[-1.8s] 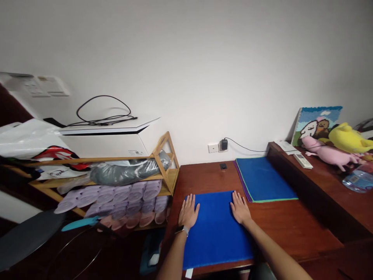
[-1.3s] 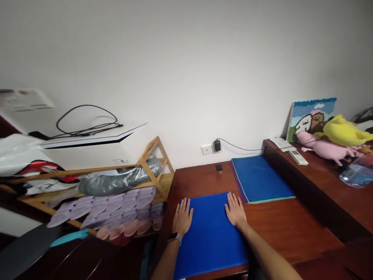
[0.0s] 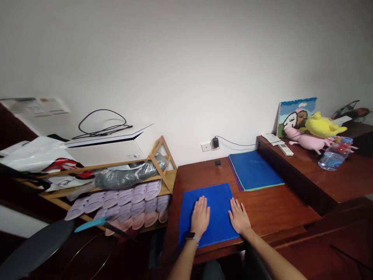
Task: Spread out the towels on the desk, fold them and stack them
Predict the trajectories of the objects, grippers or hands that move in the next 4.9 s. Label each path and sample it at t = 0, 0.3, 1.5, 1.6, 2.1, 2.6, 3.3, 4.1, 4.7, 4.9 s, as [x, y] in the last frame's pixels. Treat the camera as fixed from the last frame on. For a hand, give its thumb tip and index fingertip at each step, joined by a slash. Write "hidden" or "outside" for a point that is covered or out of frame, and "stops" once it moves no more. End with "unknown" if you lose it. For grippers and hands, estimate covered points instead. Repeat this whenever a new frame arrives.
left hand: [209, 207]/[208, 196] [222, 214]/[219, 203] [236, 221]/[234, 208] [230, 222]/[226, 209] [191, 227]/[185, 216] [206, 221]/[203, 208] [191, 214]/[186, 204] [219, 205]/[216, 194] [198, 206]/[193, 196] [198, 206]/[193, 196]
right hand: [229, 210]/[230, 199] [230, 210]/[230, 199] [234, 224]/[232, 210] [233, 223]/[232, 210] [231, 216]/[232, 205] unknown

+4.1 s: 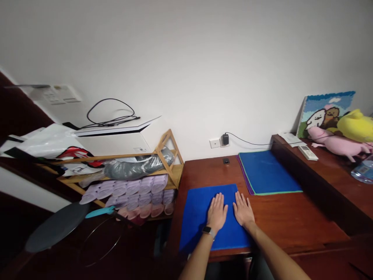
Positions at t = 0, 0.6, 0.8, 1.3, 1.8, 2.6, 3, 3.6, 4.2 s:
left hand: [226, 207]/[223, 195] [203, 206]/[199, 195] [204, 205]/[199, 195] [178, 212]/[176, 202] [230, 196]/[227, 187] [199, 195]/[194, 188] [228, 194]/[226, 185] [196, 197]/[191, 190] [185, 197]/[182, 189]
right hand: [235, 204]/[236, 194] [235, 203]/[236, 193] [231, 197]/[232, 187] stops

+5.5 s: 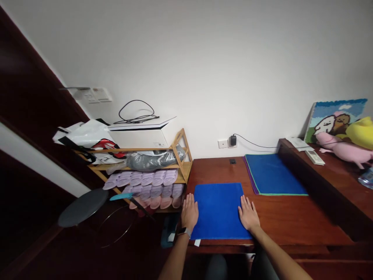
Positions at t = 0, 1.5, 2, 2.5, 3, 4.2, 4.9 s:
square blue towel: [220, 210] [220, 210] [220, 210] [243, 245] outside [277, 152] [267, 170]
left hand: [197, 202]/[195, 192] [214, 220]/[212, 207] [190, 241]/[197, 235] [203, 252]/[202, 248] [234, 247]/[231, 244] [255, 145]/[253, 145] [258, 184]/[260, 181]
right hand: [240, 206]/[241, 196] [241, 218]/[242, 206] [253, 250]/[243, 235] [305, 263]/[293, 254] outside [318, 142]/[314, 140] [299, 185]/[294, 179]

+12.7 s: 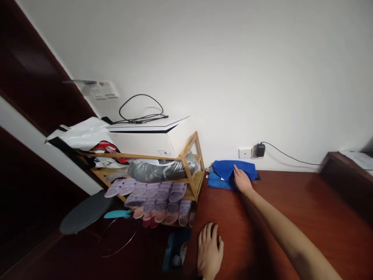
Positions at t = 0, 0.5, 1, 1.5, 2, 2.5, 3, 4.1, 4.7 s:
long blue towel: [233, 169] [266, 241] hidden hidden hidden hidden outside [291, 270] [295, 276]
left hand: [215, 239]/[217, 225] [226, 238]/[223, 226] [226, 246]/[212, 229] outside outside/[183, 260] [166, 270]/[174, 252] [184, 238]/[188, 223] outside/[204, 272] [205, 271]/[207, 258]
right hand: [237, 177]/[232, 169] [276, 160]/[268, 156] outside unknown

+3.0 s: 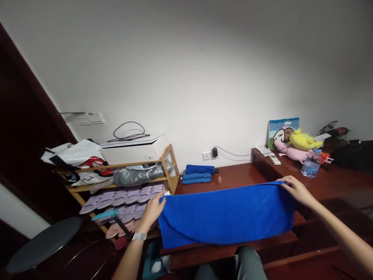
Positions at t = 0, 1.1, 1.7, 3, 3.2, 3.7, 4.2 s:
left hand: [166, 197]/[167, 192] [173, 242]/[180, 235] [180, 229]/[182, 225] [187, 205]/[185, 198] stops
right hand: [279, 183]/[277, 182] [281, 220]/[275, 215] [271, 208]/[268, 203] [197, 203]/[197, 195] [229, 196]/[230, 189] [259, 192]/[261, 187] [197, 203]/[198, 196]

